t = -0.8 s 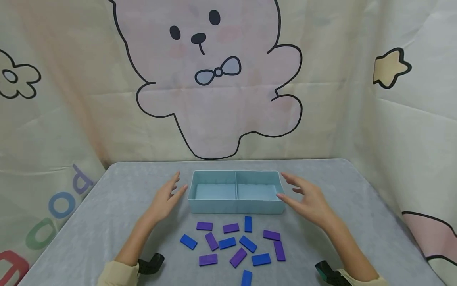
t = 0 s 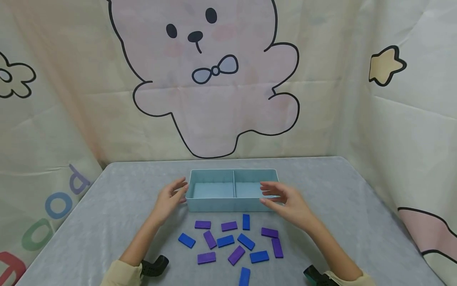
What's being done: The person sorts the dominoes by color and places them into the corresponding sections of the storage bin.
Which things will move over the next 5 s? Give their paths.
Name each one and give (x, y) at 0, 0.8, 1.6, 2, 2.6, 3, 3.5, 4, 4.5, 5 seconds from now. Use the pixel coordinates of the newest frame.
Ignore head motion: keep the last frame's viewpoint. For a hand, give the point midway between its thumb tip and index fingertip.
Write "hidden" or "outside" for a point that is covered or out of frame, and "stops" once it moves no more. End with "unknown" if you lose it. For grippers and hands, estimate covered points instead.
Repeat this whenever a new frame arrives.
blue domino: (246, 222) (246, 222) (246, 222) (246, 222) (247, 221) (247, 220) (246, 217) (244, 208) (235, 199) (231, 190)
right hand: (264, 194) (250, 212) (249, 222) (249, 224) (248, 224) (249, 223) (249, 220) (246, 211) (238, 202) (233, 192)

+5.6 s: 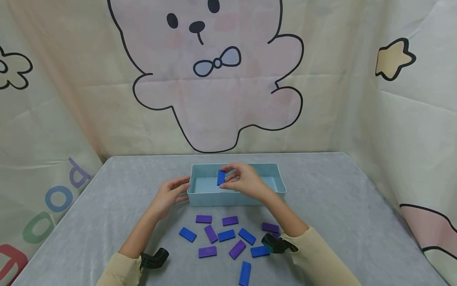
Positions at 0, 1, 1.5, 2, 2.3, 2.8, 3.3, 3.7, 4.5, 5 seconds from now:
blue domino: (221, 178) (206, 176) (200, 177) (198, 179) (196, 180) (195, 181) stops
right hand: (223, 179) (208, 176) (202, 178) (199, 180) (199, 181) (197, 183) (197, 184) (199, 184) (203, 182) (206, 181)

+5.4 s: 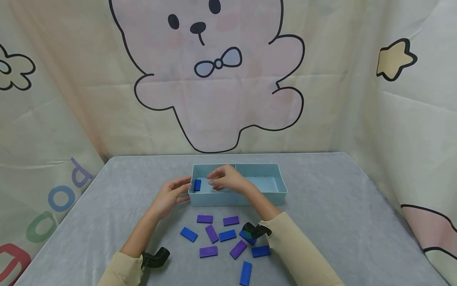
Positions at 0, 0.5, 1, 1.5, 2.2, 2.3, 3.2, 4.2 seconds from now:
right hand: (211, 182) (222, 182) (233, 183) (238, 192) (244, 214) (245, 217) (250, 235) (250, 239)

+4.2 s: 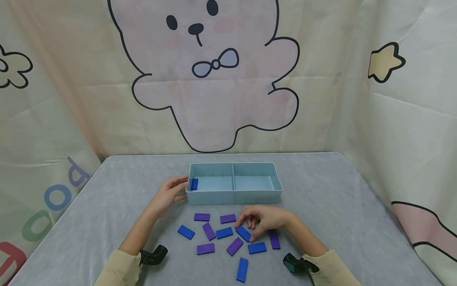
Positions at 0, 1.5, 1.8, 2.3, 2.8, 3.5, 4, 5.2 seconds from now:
blue domino: (243, 234) (242, 222) (241, 216) (240, 212) (238, 205) (232, 194) (226, 186) (214, 174)
right hand: (246, 236) (245, 224) (244, 219) (242, 215) (239, 208) (234, 195) (228, 187) (214, 175)

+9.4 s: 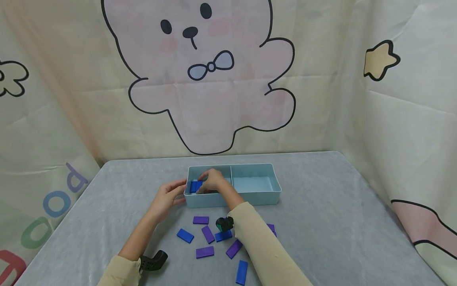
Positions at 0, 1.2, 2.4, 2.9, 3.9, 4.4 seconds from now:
right hand: (200, 188) (200, 186) (208, 179) (212, 181) (231, 192) (242, 204)

